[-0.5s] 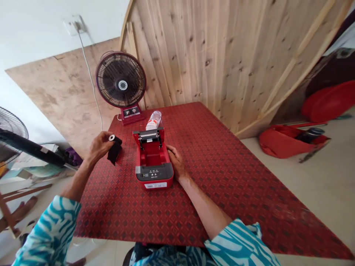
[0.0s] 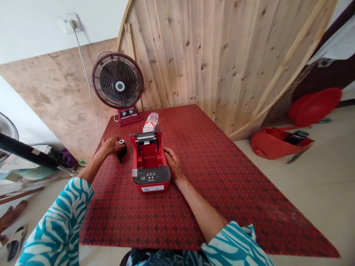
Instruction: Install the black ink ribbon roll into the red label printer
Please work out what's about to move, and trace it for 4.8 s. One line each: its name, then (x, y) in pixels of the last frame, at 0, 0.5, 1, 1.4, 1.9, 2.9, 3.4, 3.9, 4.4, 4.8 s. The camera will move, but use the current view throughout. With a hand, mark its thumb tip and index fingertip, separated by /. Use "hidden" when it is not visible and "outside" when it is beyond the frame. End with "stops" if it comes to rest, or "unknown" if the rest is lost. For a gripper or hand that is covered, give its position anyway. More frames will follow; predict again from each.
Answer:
thick black ink ribbon roll: hidden (113, 149) (90, 153) (151, 159) (149, 160) (153, 161) (153, 161) (154, 161) (151, 162) (147, 164)
left hand: (121, 144)/(121, 139) (114, 151)/(111, 143) (94, 148)/(91, 145) (153, 162)/(153, 154) (153, 161)/(153, 159) (150, 165)/(150, 168) (149, 163)/(150, 165) (152, 178)/(156, 178) (152, 185)/(157, 183) (151, 186)/(156, 184)
right hand: (165, 153)/(161, 148) (165, 152)/(160, 148) (164, 153)/(160, 148) (164, 152)/(159, 147) (164, 152)/(159, 147) (164, 152)/(160, 147) (165, 153)/(160, 147) (164, 153)/(159, 147) (165, 153)/(160, 148) (166, 144)/(163, 139)

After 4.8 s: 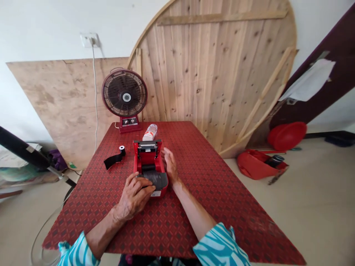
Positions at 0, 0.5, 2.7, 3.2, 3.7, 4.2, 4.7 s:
thick black ink ribbon roll: (148, 168) (147, 170) hidden (149, 168) (149, 168) (152, 162) (95, 178)
red label printer's hinged lid: (148, 147) (148, 157) (149, 146) stops
left hand: (150, 190)/(156, 188) (148, 191)/(155, 190) (136, 176)/(136, 158) (137, 176)/(137, 159) (152, 169)/(156, 168) (152, 166)/(158, 158) (94, 176)/(90, 168)

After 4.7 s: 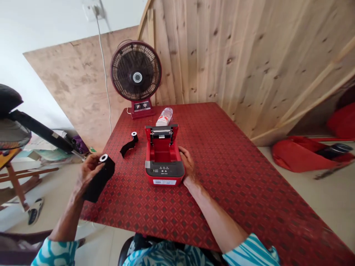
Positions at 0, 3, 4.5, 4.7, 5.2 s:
thin black ink ribbon roll: (135, 137) (147, 152) (151, 162) (151, 159) (164, 162)
thick black ink ribbon roll: (107, 165) (118, 163) stops
left hand: (106, 162)/(102, 155) (144, 148)/(150, 144) (148, 154)/(156, 155) (147, 158)/(153, 153) (163, 166)/(166, 161)

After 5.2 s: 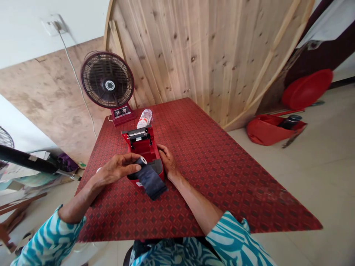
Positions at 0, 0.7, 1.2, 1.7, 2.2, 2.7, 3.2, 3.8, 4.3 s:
thin black ink ribbon roll: (139, 164) (143, 158) (144, 158) (144, 157) (143, 159) (142, 160) (141, 161) hidden hidden
red label printer's hinged lid: (138, 135) (138, 135) (138, 135) (138, 135) (138, 135) (138, 135) (138, 135) (142, 149) (142, 150)
left hand: (141, 168)/(146, 163) (145, 161)/(148, 157) (142, 170)/(145, 160) (142, 166)/(147, 165) (144, 181)/(149, 178) (145, 181)/(147, 178) (143, 181)/(147, 179) (129, 173)/(132, 165) (132, 159)/(128, 149)
right hand: (159, 150)/(155, 145) (159, 150)/(155, 145) (159, 150)/(155, 145) (159, 151)/(155, 145) (159, 151)/(155, 145) (159, 151)/(156, 146) (157, 131)/(153, 126) (155, 148)/(154, 145) (156, 149)/(154, 142)

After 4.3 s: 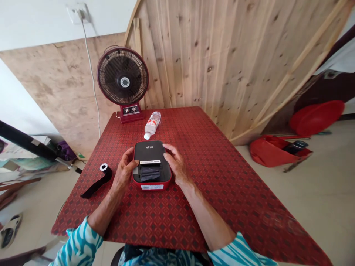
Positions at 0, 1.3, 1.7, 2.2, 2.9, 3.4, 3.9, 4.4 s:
thin black ink ribbon roll: hidden (150, 162) (150, 162) (151, 160) (149, 155) (136, 166) (112, 149) (126, 156)
red label printer's hinged lid: (150, 152) (150, 143) (148, 138) stops
left hand: (139, 160)/(135, 148) (137, 169)/(137, 152) (136, 168)/(137, 155) (152, 159)/(154, 162) (151, 159)/(152, 151) (135, 167)/(132, 156) (115, 150)/(109, 143) (119, 152)/(116, 143)

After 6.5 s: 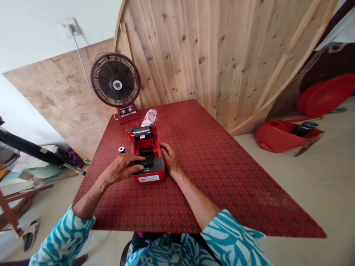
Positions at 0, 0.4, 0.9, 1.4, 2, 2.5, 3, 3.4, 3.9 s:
thick black ink ribbon roll: (146, 154) (146, 154) (145, 157) (141, 156) (137, 159) hidden hidden hidden hidden
red label printer's hinged lid: (142, 134) (142, 134) (142, 134) (142, 134) (140, 135) (142, 148) stops
left hand: (141, 166)/(145, 159) (143, 160)/(146, 160) (146, 179)/(151, 178) (148, 180)/(151, 178) (145, 180)/(151, 178) (146, 183)/(151, 180) (134, 153)/(131, 143) (134, 155)/(132, 144) (133, 165)/(133, 147)
right hand: (161, 149)/(157, 144) (161, 149)/(157, 144) (161, 149)/(157, 144) (161, 149)/(158, 144) (155, 131)/(154, 126) (158, 144)/(157, 145) (158, 146)/(156, 141) (160, 147)/(157, 141) (163, 148)/(160, 145)

